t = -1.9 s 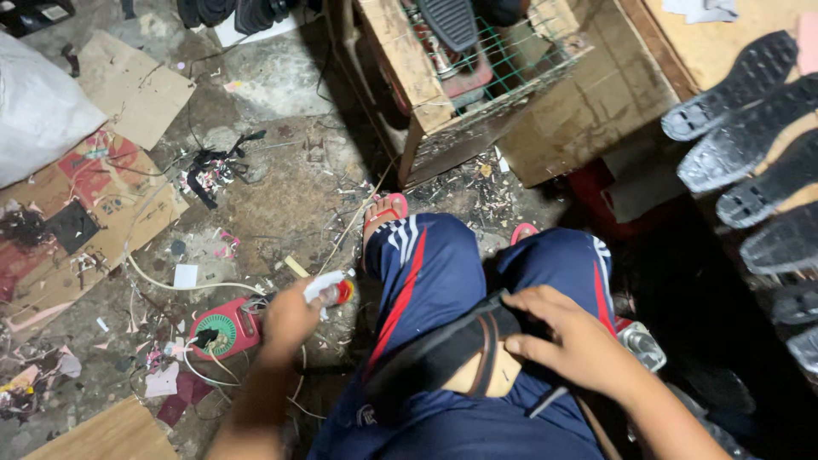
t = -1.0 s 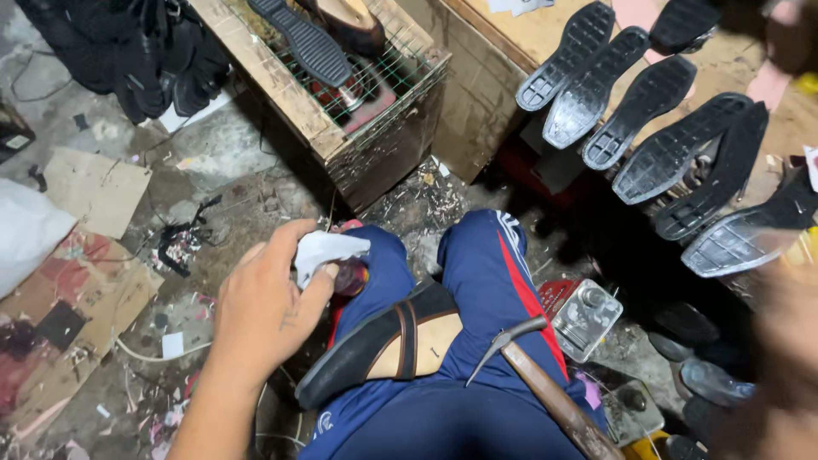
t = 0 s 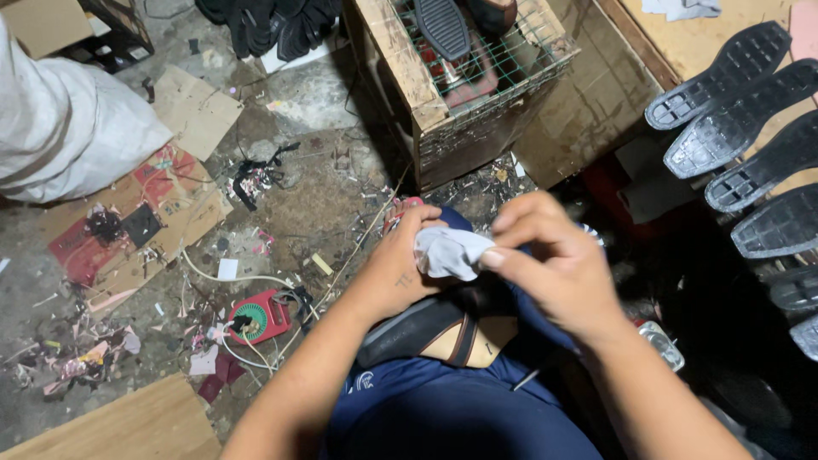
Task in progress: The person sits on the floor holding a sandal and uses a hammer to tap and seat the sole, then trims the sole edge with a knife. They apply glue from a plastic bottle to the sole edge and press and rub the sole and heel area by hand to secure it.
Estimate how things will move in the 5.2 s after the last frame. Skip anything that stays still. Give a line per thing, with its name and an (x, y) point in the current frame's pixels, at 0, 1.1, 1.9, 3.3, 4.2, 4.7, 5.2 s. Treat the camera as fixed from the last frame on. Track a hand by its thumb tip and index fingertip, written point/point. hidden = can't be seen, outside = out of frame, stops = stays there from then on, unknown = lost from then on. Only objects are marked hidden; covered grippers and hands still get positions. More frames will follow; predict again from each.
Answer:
black shoe with brown strap on a wooden last: (441, 332) (441, 332) (441, 332) (441, 332) (465, 332) (512, 328) (520, 334)
plastic bottle with yellow cap: (422, 249) (440, 249) (396, 240) (329, 297) (346, 295) stops
small white cloth: (451, 252) (507, 296) (487, 305) (602, 348) (598, 351) (667, 369) (598, 344)
left hand: (456, 283)/(438, 214) (438, 267)/(445, 215) (406, 253)/(444, 214) (336, 282)/(318, 273) (454, 340)/(469, 328) (466, 371)/(501, 294) (484, 372)/(502, 296)
right hand: (492, 259)/(495, 253) (513, 281)/(508, 267) (491, 281)/(484, 269) (613, 331)/(616, 332) (638, 325)/(637, 315) (692, 355)/(696, 337) (589, 326)/(590, 314)

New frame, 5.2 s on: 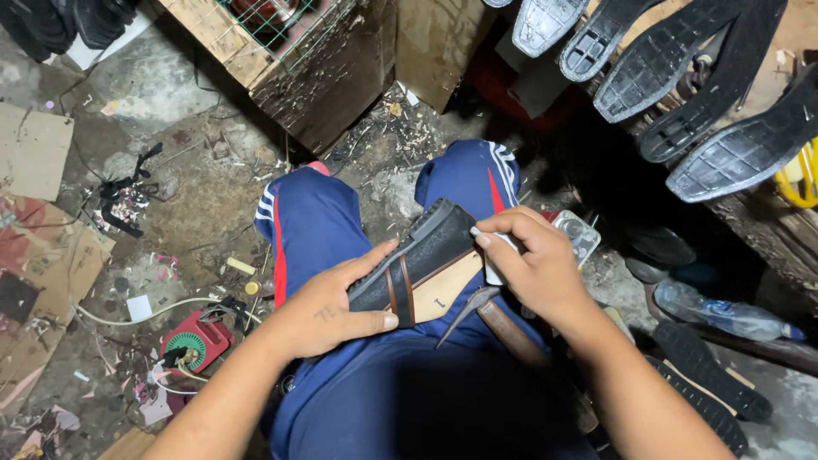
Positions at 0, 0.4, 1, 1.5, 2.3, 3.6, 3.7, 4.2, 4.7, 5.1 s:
black shoe with brown strap on a wooden last: (415, 275) (413, 273) (412, 272) (412, 270) (395, 267) (355, 268) (350, 265) (351, 258) stops
small white cloth: (496, 256) (467, 233) (480, 236) (461, 233) (437, 200) (433, 212) (419, 239) (377, 258) stops
left hand: (392, 326)/(394, 241) (389, 326)/(392, 243) (389, 325)/(391, 244) (388, 322)/(391, 242) (401, 286)/(382, 172) (387, 275)/(329, 191) (391, 278)/(327, 200) (396, 278)/(332, 210) (393, 279)/(340, 205) (401, 275)/(342, 205)
right hand: (483, 241)/(482, 228) (474, 239)/(472, 231) (473, 229)/(474, 224) (468, 240)/(466, 235) (453, 211)/(444, 201) (453, 239)/(445, 223) (436, 255)/(428, 238) (389, 266)/(387, 252) (390, 272)/(386, 259) (389, 266)/(386, 255)

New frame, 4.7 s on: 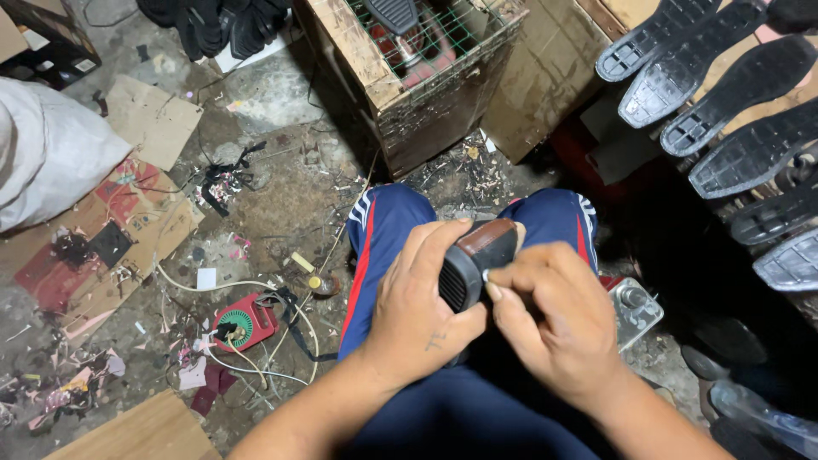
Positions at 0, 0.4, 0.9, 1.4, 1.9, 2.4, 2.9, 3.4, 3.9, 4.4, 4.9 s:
small white cloth: (487, 276) (488, 272) (480, 284) (477, 274) (475, 265) (497, 274) (477, 269) (494, 274) (489, 274) (509, 278) (485, 282)
left hand: (490, 297)/(465, 221) (499, 294)/(468, 222) (483, 292)/(452, 215) (488, 299)/(450, 223) (492, 309)/(463, 226) (479, 309)/(451, 224) (493, 309)/(460, 230) (484, 310)/(455, 228) (502, 307)/(470, 230) (491, 316)/(461, 233) (497, 316)/(462, 234)
right hand: (496, 288)/(498, 275) (499, 282)/(500, 271) (491, 294)/(495, 281) (481, 284)/(488, 272) (481, 282)/(487, 270) (501, 288)/(505, 277) (485, 287)/(492, 273) (504, 284)/(504, 270) (499, 294)/(506, 280) (518, 288)/(519, 275) (495, 291)/(499, 278)

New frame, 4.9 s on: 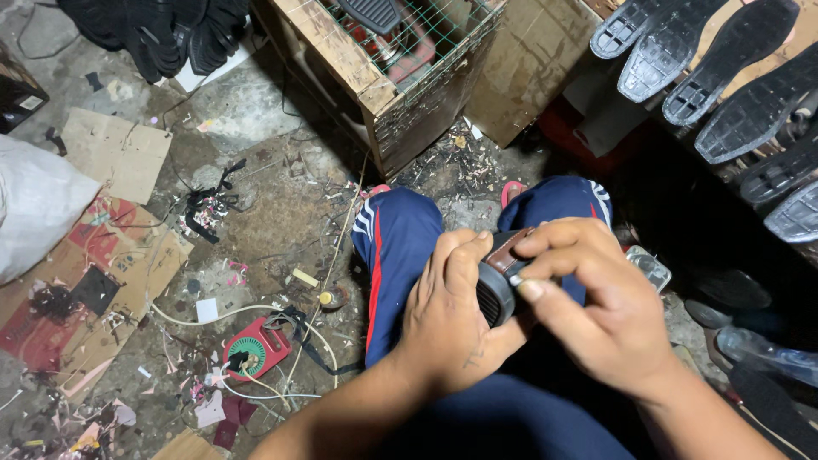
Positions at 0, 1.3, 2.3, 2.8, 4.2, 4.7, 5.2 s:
black shoe with brown strap on a wooden last: (502, 276) (495, 283) (505, 282) (481, 286) (500, 288) (500, 295) (480, 286)
small white cloth: (516, 280) (526, 295) (544, 279) (536, 292) (525, 272) (541, 246) (509, 280)
left hand: (529, 311)/(484, 234) (520, 339)/(521, 230) (531, 335)/(525, 226) (474, 305)/(495, 215) (514, 334)/(522, 237) (498, 343)/(516, 243) (447, 300)/(495, 218)
right hand: (528, 288)/(531, 274) (530, 302)/(537, 290) (557, 295)/(559, 285) (552, 288)/(554, 269) (537, 282)/(541, 271) (558, 259)/(562, 252) (525, 296)/(519, 280)

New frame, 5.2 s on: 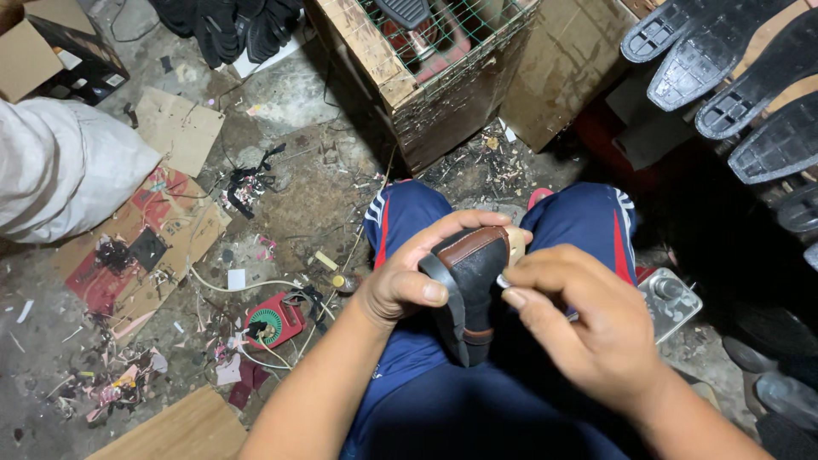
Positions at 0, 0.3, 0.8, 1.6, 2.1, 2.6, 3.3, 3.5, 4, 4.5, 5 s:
black shoe with brown strap on a wooden last: (473, 284) (475, 289) (483, 291) (486, 287) (484, 289) (498, 286) (491, 289) (495, 291) (497, 301) (504, 308) (500, 300)
small white cloth: (504, 281) (508, 275) (517, 263) (514, 272) (512, 278) (515, 278) (521, 279) (537, 257) (532, 301) (535, 312) (530, 301)
left hand: (435, 292)/(501, 219) (465, 317)/(519, 234) (470, 314)/(520, 231) (487, 327)/(526, 235) (481, 322)/(510, 230) (513, 335)/(525, 232) (505, 340)/(523, 237) (504, 341)/(522, 239) (534, 373)/(499, 251) (539, 379)/(507, 256) (529, 365)/(508, 248)
right hand: (518, 299)/(514, 282) (505, 293)/(505, 277) (525, 281)/(524, 273) (519, 295)/(518, 287) (525, 294)/(525, 284) (537, 290)/(541, 271) (545, 310)/(526, 296) (550, 298)/(539, 279) (560, 321)/(540, 294) (551, 339)/(544, 317) (541, 343)/(532, 306)

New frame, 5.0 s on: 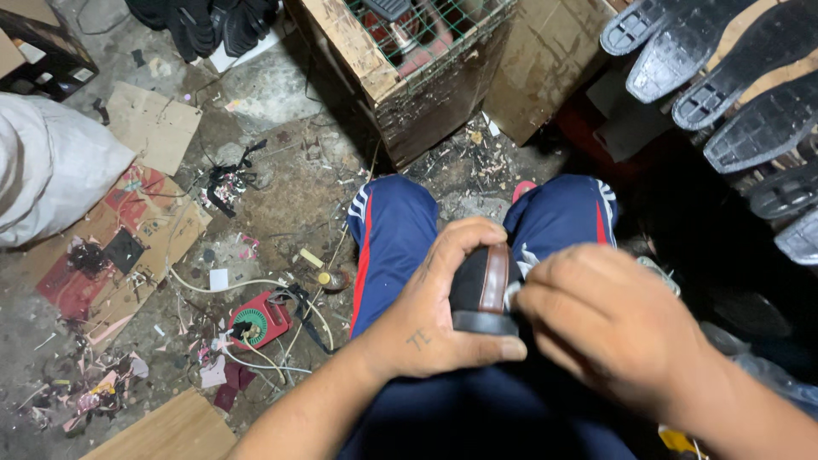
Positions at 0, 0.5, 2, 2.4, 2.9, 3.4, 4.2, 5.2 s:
black shoe with brown strap on a wooden last: (486, 291) (480, 286) (442, 261) (403, 248) stops
plastic bottle with yellow cap: (332, 280) (332, 280) (332, 280) (332, 280) (332, 280) (332, 280) (325, 284) (293, 266)
small white cloth: (515, 291) (543, 252) (533, 233) (516, 246) (479, 266) (472, 271) (537, 281) (498, 269)
left hand: (515, 355)/(492, 239) (500, 349)/(497, 236) (360, 254)/(368, 220) (444, 274)/(433, 238) (472, 280)/(469, 274) (466, 312)/(471, 301) (347, 277)/(310, 251) (275, 261)/(263, 244)
right hand: (526, 333)/(516, 296) (570, 279)/(570, 256) (553, 237)/(559, 217) (529, 261)/(535, 237) (539, 257)/(543, 241) (488, 324)/(487, 314) (549, 273)/(541, 249) (502, 258)/(493, 247)

